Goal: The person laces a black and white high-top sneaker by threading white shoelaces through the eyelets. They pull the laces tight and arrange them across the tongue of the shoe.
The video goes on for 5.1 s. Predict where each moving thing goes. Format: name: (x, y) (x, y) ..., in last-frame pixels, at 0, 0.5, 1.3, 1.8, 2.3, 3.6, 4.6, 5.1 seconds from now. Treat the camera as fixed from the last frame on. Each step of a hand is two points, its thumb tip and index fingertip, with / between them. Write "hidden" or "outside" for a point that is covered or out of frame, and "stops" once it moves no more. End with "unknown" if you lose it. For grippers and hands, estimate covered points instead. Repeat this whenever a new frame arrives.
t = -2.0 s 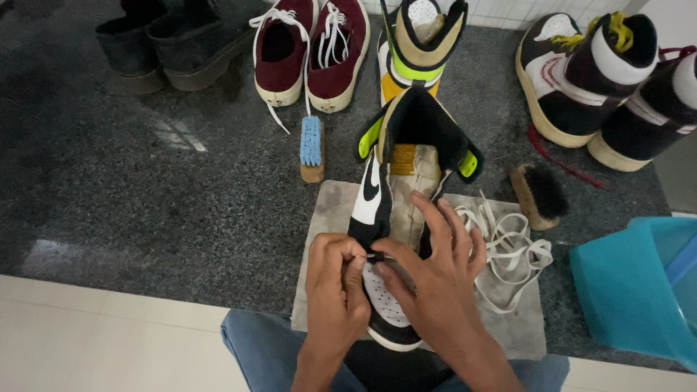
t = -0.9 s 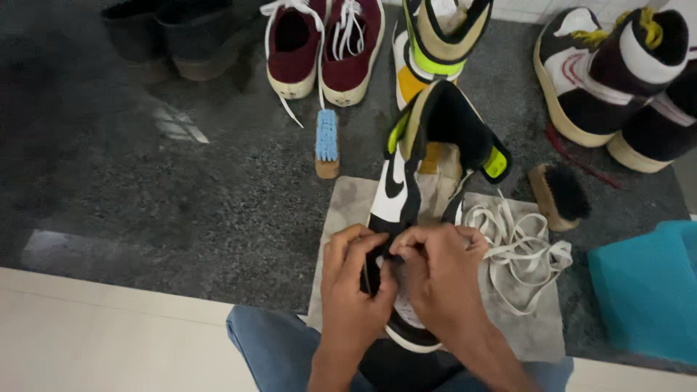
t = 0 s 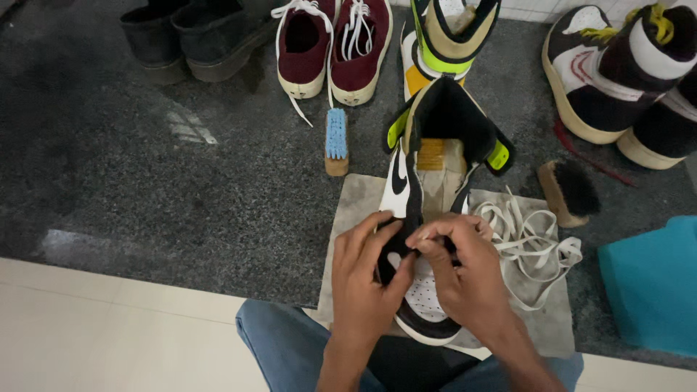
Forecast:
white shoelace: (526, 245) (534, 243) (521, 242) (518, 243) (526, 243) (525, 243) (543, 242) (513, 220)
left hand: (409, 254)/(400, 224) (399, 248)/(397, 247) (388, 248)/(390, 254) (373, 248)/(379, 238) (371, 242)/(380, 247) (375, 252)/(372, 274) (414, 249)/(412, 253) (407, 251)/(412, 246)
right hand: (422, 238)/(417, 242) (442, 239)/(439, 229) (417, 259)/(422, 267) (405, 253)/(405, 256) (413, 280)/(421, 231) (428, 257)/(422, 248) (447, 276)/(468, 227) (495, 260)/(490, 258)

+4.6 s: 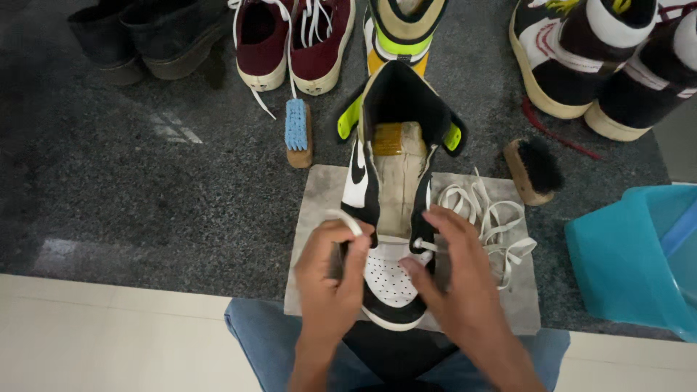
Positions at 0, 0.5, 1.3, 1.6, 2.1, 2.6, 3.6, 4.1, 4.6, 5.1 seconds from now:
black and white high-top sneaker: (395, 194) (393, 193) (387, 199) (387, 197) (395, 193) (393, 198) (397, 200) (461, 168) (467, 165) (460, 163)
white shoelace: (487, 223) (461, 203) (461, 207) (465, 215) (471, 226) (467, 230) (495, 226) (437, 201) (440, 204) (433, 190)
left hand: (362, 239)/(362, 243) (356, 241)/(363, 235) (381, 243)/(380, 230) (383, 247)/(384, 234) (377, 247)/(385, 228) (371, 243)/(379, 230) (373, 203)/(390, 194) (442, 168)/(465, 160) (450, 172)/(471, 163) (440, 161)/(463, 158)
right hand: (407, 263)/(425, 213) (448, 244)/(446, 242) (412, 245)/(402, 239) (409, 260)/(403, 263) (401, 293)/(405, 306) (443, 333)/(448, 342) (406, 212)/(443, 164) (489, 183)/(510, 134) (473, 184)/(506, 140) (466, 185)/(499, 150)

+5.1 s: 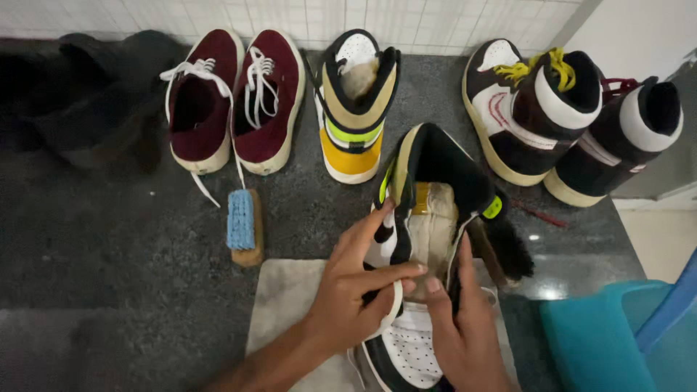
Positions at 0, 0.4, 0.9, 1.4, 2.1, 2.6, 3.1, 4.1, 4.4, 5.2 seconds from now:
black and white high-top sneaker: (425, 259) (426, 258) (427, 263) (393, 266) (387, 271) (397, 267) (389, 278) (394, 274) stops
white shoelace: (394, 305) (389, 305) (368, 306) (448, 298) (435, 326) (463, 284) (456, 307) (456, 307) (454, 300) (451, 315)
left hand: (400, 274)/(426, 262) (407, 272)/(409, 263) (391, 287)/(396, 282) (338, 276)/(338, 304) (342, 279)/(342, 306) (379, 309)/(371, 325) (393, 308)/(387, 291) (357, 288)/(395, 292) (360, 291)/(385, 290) (384, 314)/(388, 287)
right hand: (434, 278)/(466, 232) (443, 297)/(432, 290) (464, 306)/(461, 285) (428, 348)/(429, 278) (449, 342)/(438, 279) (431, 315)/(434, 273) (364, 358)/(378, 354) (466, 368)/(443, 362) (443, 324)/(443, 316) (374, 390)/outside

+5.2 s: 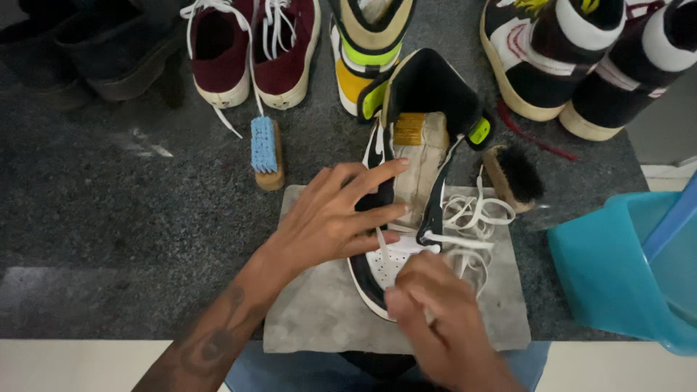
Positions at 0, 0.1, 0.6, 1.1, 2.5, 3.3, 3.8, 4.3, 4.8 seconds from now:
black and white high-top sneaker: (412, 185) (409, 185) (414, 189) (417, 183) (425, 191) stops
white shoelace: (466, 225) (465, 225) (445, 233) (473, 213) (469, 227) (345, 257) (456, 249) (410, 262) (428, 254)
left hand: (398, 234)/(402, 209) (398, 232)/(403, 206) (399, 229)/(412, 207) (401, 229)/(401, 210) (442, 266)/(448, 236) (237, 303)/(245, 216) (420, 203)/(428, 205) (421, 269)/(500, 224) (418, 203)/(448, 176)
right hand: (392, 292)/(408, 322) (391, 330)/(416, 344) (457, 251)/(451, 219) (492, 225)/(497, 188) (455, 273)/(452, 267) (476, 268)/(474, 248) (498, 207)/(502, 177) (444, 265)/(442, 261) (455, 252)/(469, 205)

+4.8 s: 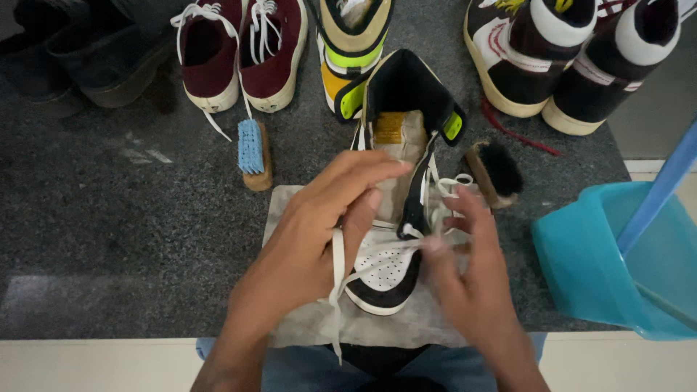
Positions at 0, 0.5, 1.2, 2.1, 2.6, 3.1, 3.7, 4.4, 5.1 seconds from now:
white shoelace: (403, 246) (434, 237) (458, 206) (469, 211) (469, 210) (300, 251) (463, 204) (461, 205) (446, 209)
left hand: (381, 195)/(412, 169) (362, 205)/(391, 185) (356, 285)/(401, 192) (430, 350)/(337, 259) (333, 269)/(324, 247) (223, 296)/(231, 259) (354, 246)/(346, 258) (334, 239)/(338, 232) (350, 220)/(366, 180)
right hand: (434, 244)/(448, 199) (467, 230)/(464, 207) (462, 248)/(444, 250) (379, 238)/(378, 278) (361, 254)/(359, 277) (410, 238)/(394, 248) (397, 243)/(396, 261) (373, 249)/(388, 275) (356, 320)/(381, 345)

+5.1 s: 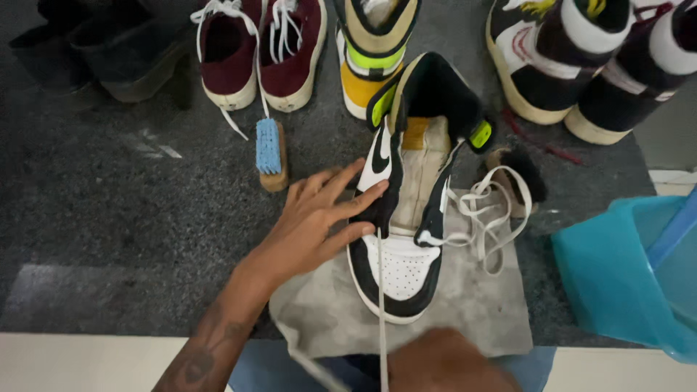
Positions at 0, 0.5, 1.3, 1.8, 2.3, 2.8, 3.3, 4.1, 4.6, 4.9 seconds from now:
white shoelace: (474, 218) (479, 204) (445, 299) (440, 334) (436, 339) (436, 340) (445, 372) (438, 327) (450, 313) (407, 299)
left hand: (368, 224)/(385, 183) (389, 268)/(404, 269) (395, 325)/(392, 310) (434, 311)/(411, 289) (411, 307)/(406, 310) (402, 313)/(396, 324) (395, 313)/(392, 330) (412, 317)/(408, 323) (411, 323)/(413, 340) (416, 334)/(412, 347)
right hand: (378, 330)/(402, 356) (469, 258)/(472, 241) (447, 383)/(442, 385) (449, 297)/(440, 280) (444, 298)/(446, 289) (447, 310)/(445, 321) (488, 342)/(469, 320) (443, 308)/(445, 318) (473, 295)/(472, 282) (411, 272)/(432, 305)

